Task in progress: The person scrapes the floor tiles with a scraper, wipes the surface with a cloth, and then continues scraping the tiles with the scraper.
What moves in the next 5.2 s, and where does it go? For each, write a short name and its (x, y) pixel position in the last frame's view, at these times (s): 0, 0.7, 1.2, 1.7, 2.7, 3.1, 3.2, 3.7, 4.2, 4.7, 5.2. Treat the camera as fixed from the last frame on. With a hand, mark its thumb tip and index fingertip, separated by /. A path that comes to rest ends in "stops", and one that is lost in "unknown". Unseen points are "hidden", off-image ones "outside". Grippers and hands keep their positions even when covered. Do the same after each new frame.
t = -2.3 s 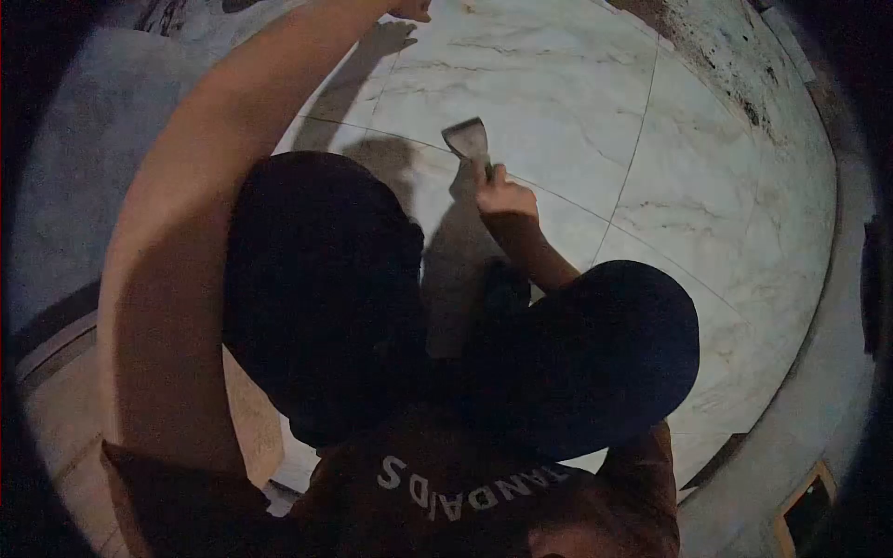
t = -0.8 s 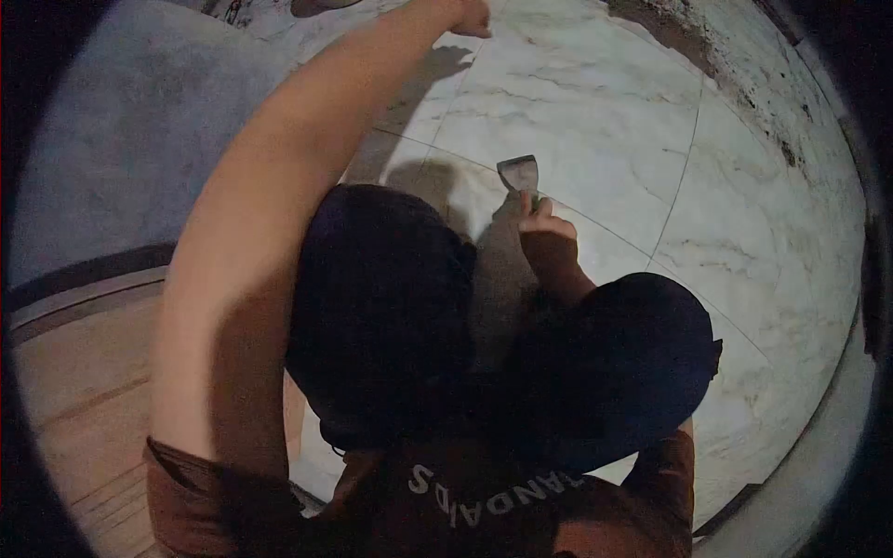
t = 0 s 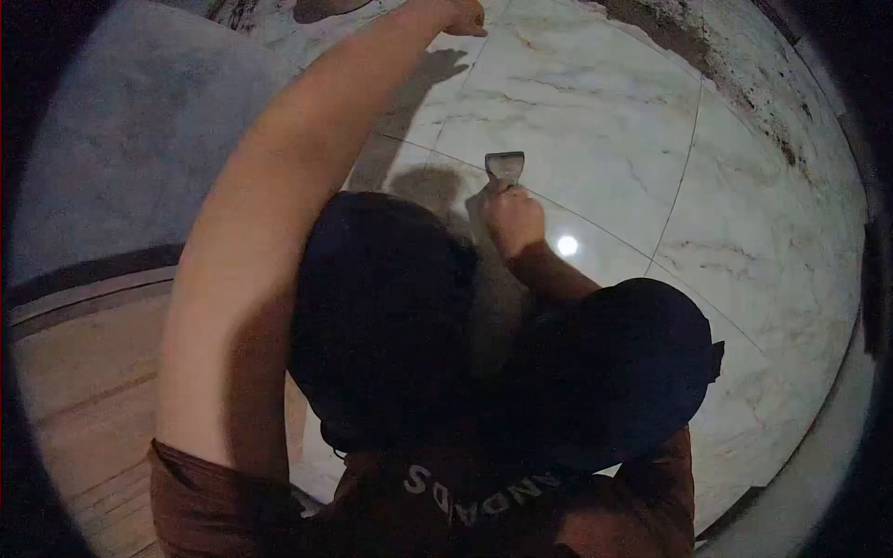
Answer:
metal scraper with green handle: (505, 172) (518, 141) (518, 172) (524, 141) (551, 169) (567, 177) (587, 145) (629, 144) (630, 184) (655, 171) (648, 227)
left hand: (484, 37)/(475, 24) (486, 42)/(474, 30) (486, 39)/(475, 22) (480, 38)/(468, 21) (458, 42)/(449, 30) (497, 38)/(485, 25) (491, 41)/(481, 27) (506, 44)/(495, 32) (522, 51)/(515, 38) (552, 63)/(545, 47) (532, 57)/(527, 44)
right hand: (491, 211)/(494, 201) (480, 174)/(480, 177) (503, 202)/(504, 197) (508, 172)/(509, 171) (532, 180)/(531, 181) (544, 182)/(545, 182) (554, 171)/(554, 171) (610, 161)/(608, 161) (601, 198)/(606, 203) (624, 187)/(626, 188) (618, 251)/(623, 254)

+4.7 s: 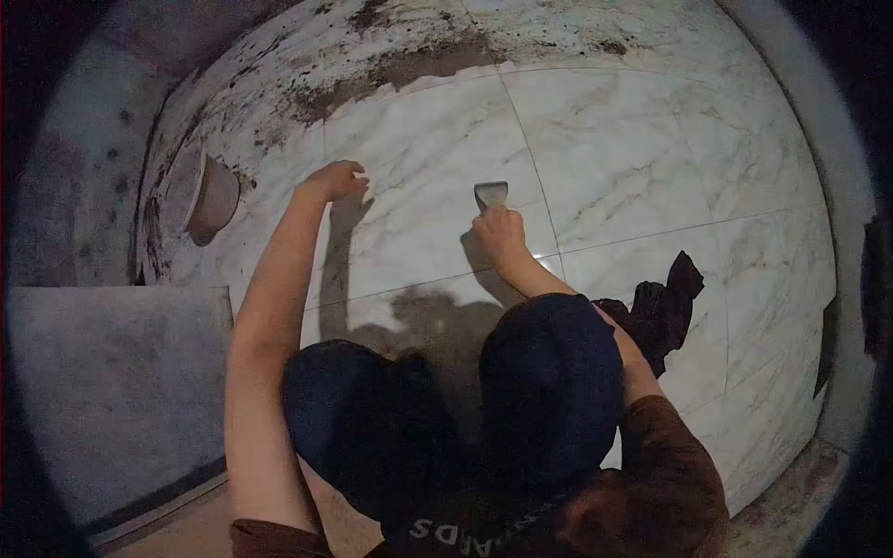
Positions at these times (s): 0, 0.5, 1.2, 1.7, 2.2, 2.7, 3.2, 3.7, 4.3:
metal scraper with green handle: (493, 198) (519, 244) (518, 254) (534, 225) (523, 254) (509, 258) (505, 258) (516, 280) (501, 281)
right hand: (478, 233)/(482, 231) (509, 284)/(517, 281) (515, 277)/(514, 277) (543, 257)/(547, 253) (524, 282)/(531, 269) (526, 288)/(517, 267) (515, 291)/(513, 268) (526, 306)/(519, 291) (510, 308)/(505, 288)

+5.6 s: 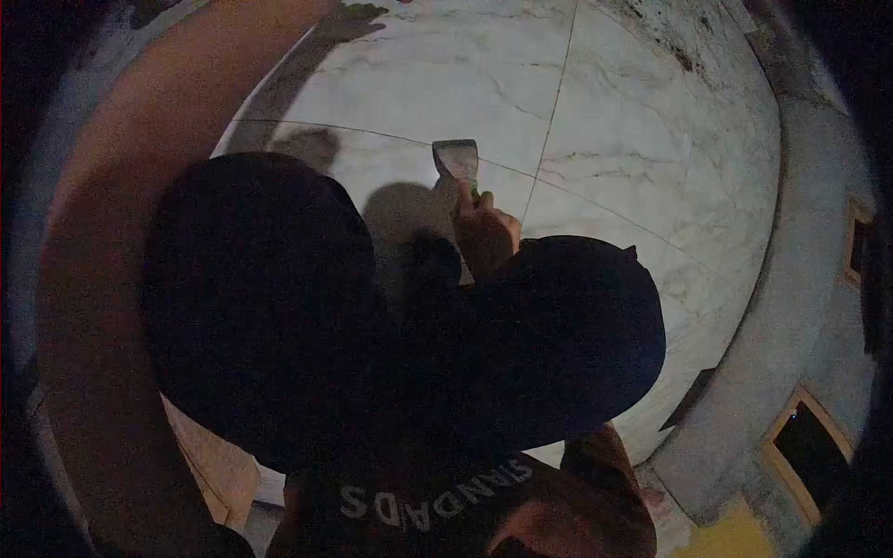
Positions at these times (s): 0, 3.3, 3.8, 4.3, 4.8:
metal scraper with green handle: (460, 167) hidden hidden (467, 175) (469, 188)

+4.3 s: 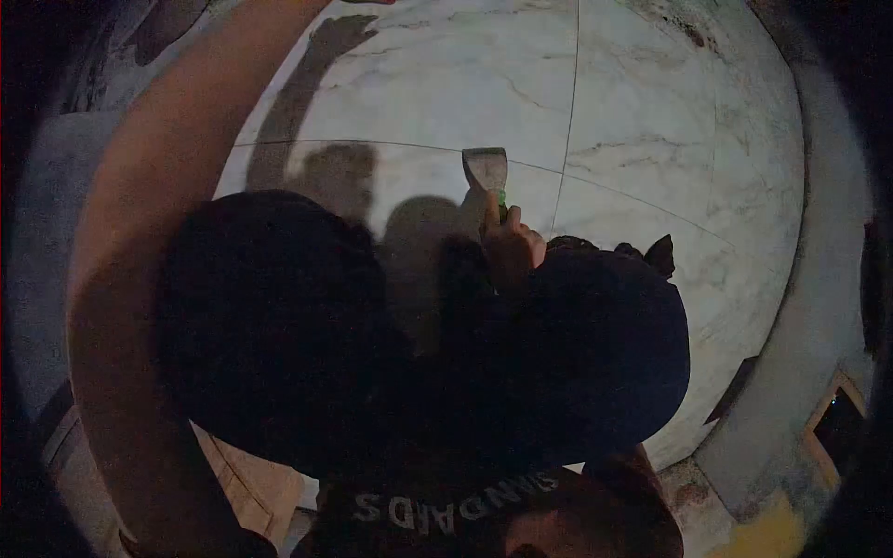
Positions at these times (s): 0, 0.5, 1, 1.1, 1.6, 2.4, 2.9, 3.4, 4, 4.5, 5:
metal scraper with green handle: (490, 174) (494, 188) (500, 198) (506, 179) (501, 188) (491, 192) (481, 159) (510, 113) (533, 142) (519, 187) (553, 160)
left hand: (391, 2)/outside (375, 15)/(367, 3) (371, 34)/(379, 12) (365, 26)/(369, 3) (364, 23)/(365, 4) (367, 25)/(365, 10) (352, 18)/(349, 5) (342, 15)/(337, 1) (365, 5)/outside (343, 3)/outside (350, 11)/outside
right hand: (496, 233)/(497, 207) (500, 233)/(498, 209) (500, 244)/(501, 221) (502, 229)/(505, 198) (490, 234)/(498, 200) (486, 233)/(493, 204) (486, 207)/(485, 175) (507, 150)/(512, 125) (535, 166)/(549, 159) (528, 195)/(534, 190) (547, 201)/(555, 188)

